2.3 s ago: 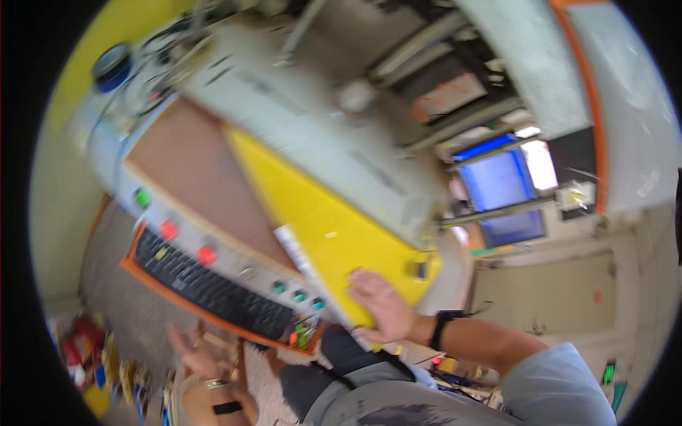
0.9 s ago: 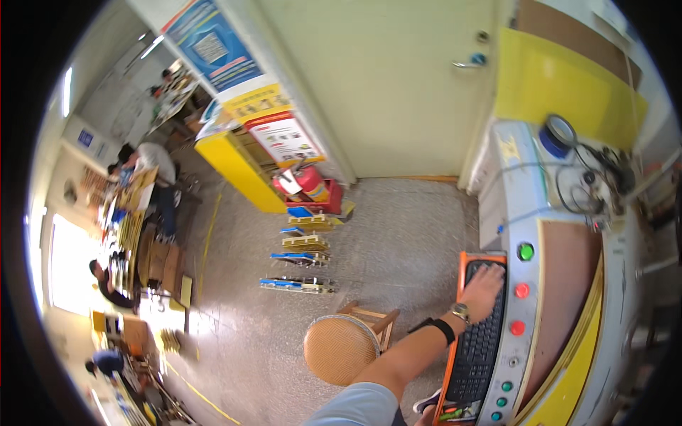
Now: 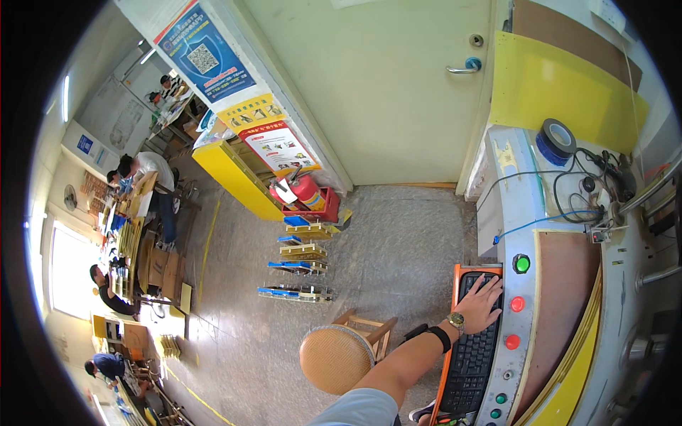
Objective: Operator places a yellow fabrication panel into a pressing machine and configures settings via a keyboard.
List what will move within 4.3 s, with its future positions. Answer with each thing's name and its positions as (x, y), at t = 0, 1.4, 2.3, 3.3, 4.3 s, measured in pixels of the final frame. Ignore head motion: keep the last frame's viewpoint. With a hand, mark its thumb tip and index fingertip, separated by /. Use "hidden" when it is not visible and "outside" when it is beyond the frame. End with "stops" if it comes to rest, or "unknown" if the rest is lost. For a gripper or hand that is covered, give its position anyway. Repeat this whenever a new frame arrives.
left hand: (498, 311)/(501, 289) (482, 288)/(488, 267) (451, 385)/(467, 365) (436, 393)/(449, 379) (447, 382)/(456, 366)

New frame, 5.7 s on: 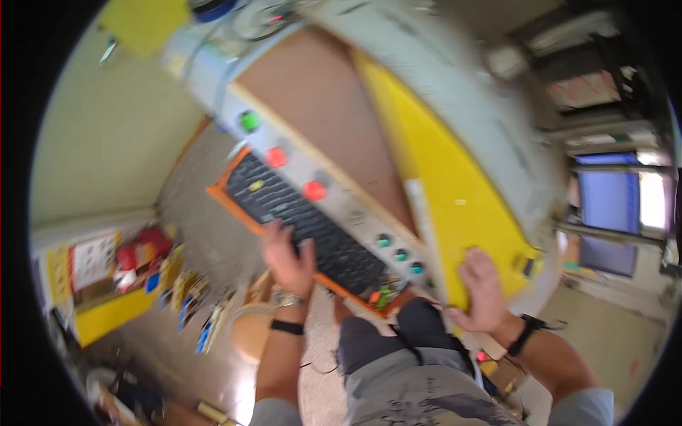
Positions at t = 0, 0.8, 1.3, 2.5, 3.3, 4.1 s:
left hand: (304, 243)/(288, 228) (288, 246)/(268, 234) (289, 230)/(269, 215) (266, 240)/(246, 226) (276, 240)/(252, 223) (279, 239)/(254, 223)

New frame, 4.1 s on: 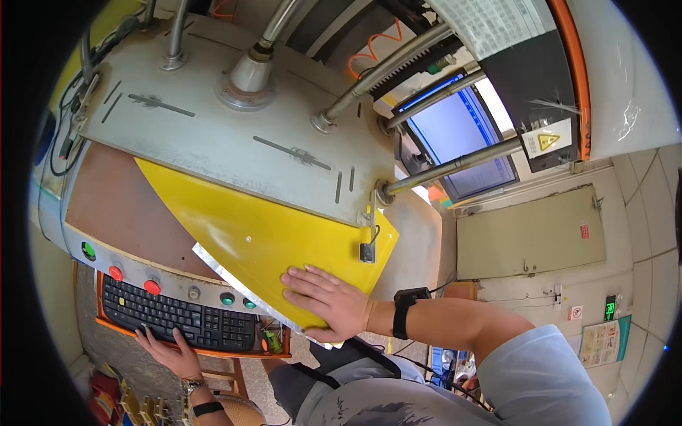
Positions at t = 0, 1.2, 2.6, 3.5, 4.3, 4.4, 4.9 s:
left hand: (169, 330)/(144, 326) (159, 309)/(131, 304) (232, 411)/(214, 409) (238, 407)/(216, 410) (242, 411)/(211, 424) stops
right hand: (310, 329)/(288, 290) (320, 324)/(301, 287) (313, 331)/(291, 293) (315, 317)/(294, 291) (317, 317)/(295, 291) stops

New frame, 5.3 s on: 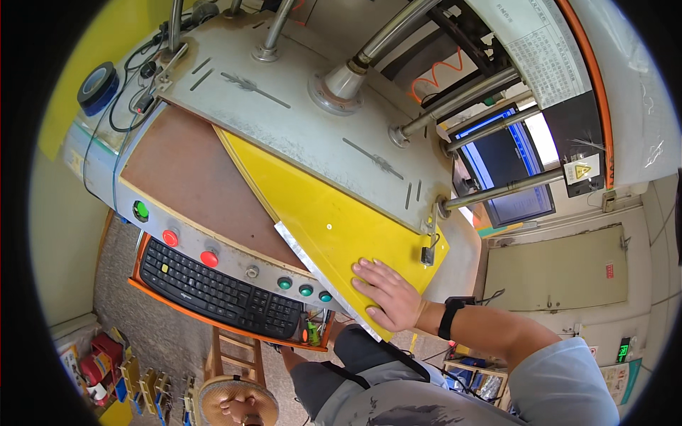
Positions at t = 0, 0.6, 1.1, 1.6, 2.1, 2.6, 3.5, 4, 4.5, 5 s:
left hand: (256, 396)/(221, 402) (260, 392)/(223, 393) (251, 395)/(218, 405) (258, 399)/(219, 404) (257, 403)/(220, 410) (251, 405)/(221, 407) (150, 226)/(143, 211) (151, 323)/(136, 320) (244, 399)/(208, 404) (250, 400)/(213, 405)

